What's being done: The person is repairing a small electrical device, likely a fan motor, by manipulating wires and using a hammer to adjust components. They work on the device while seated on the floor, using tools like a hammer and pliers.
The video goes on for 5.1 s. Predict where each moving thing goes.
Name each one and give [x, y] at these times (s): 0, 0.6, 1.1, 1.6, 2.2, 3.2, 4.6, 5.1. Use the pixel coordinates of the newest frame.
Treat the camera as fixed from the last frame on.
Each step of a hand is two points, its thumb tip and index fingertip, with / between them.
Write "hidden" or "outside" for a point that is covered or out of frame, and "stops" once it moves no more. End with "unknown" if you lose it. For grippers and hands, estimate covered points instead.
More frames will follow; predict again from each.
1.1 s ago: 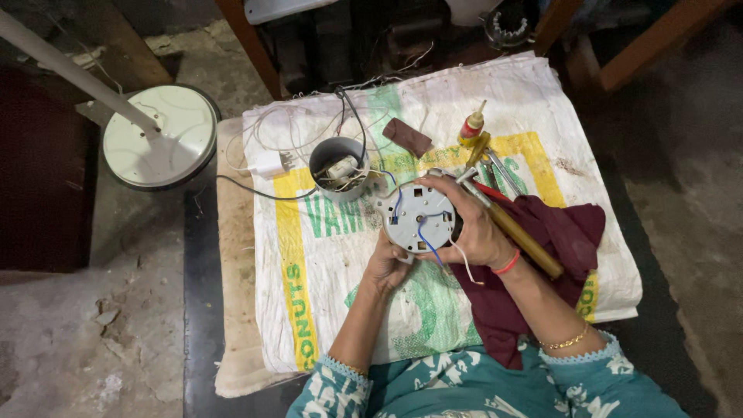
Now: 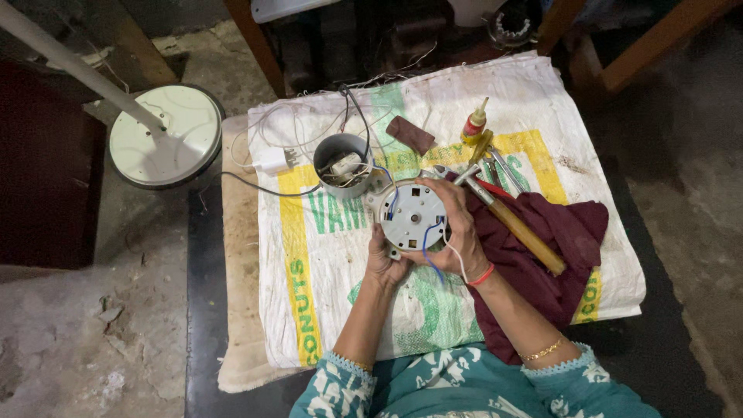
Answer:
hammer with wooden handle: [513, 223] [513, 223] [513, 223] [513, 224] [531, 282] [496, 282] [488, 267] [504, 236]
right hand: [403, 250]/[429, 179] [406, 254]/[423, 184] [404, 255]/[422, 183] [487, 217]/[506, 199] [497, 286]/[499, 277] [463, 285]/[461, 274] [478, 244]/[479, 247] [481, 218]/[485, 214]

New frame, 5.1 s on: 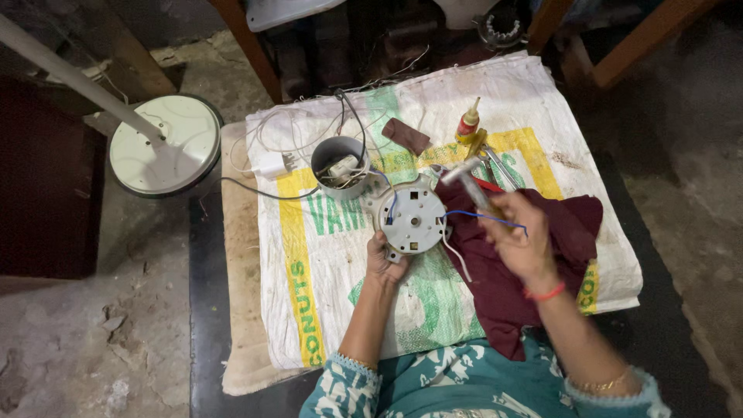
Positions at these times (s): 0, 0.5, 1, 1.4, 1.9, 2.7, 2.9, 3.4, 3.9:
round grey fan motor with wires: [412, 219] [420, 223] [422, 226] [417, 223] [417, 215] [413, 220] [412, 219] [411, 225] [418, 235]
hammer with wooden handle: [502, 230] [501, 151] [504, 162] [514, 204] [510, 224] stops
left hand: [384, 234]/[400, 213] [391, 236]/[404, 212] [396, 240]/[404, 211] [391, 240]/[404, 215] [384, 231]/[401, 211] [379, 236]/[405, 211] [377, 235]/[402, 211] [379, 237]/[401, 212] [387, 249]/[412, 219]
right hand: [479, 213]/[482, 209] [463, 170]/[468, 163] [471, 174]/[481, 165] [486, 203]/[485, 190] [402, 252]/[444, 175] [401, 254]/[438, 178] [399, 256]/[436, 181] [453, 247]/[463, 169] [433, 243]/[420, 200]

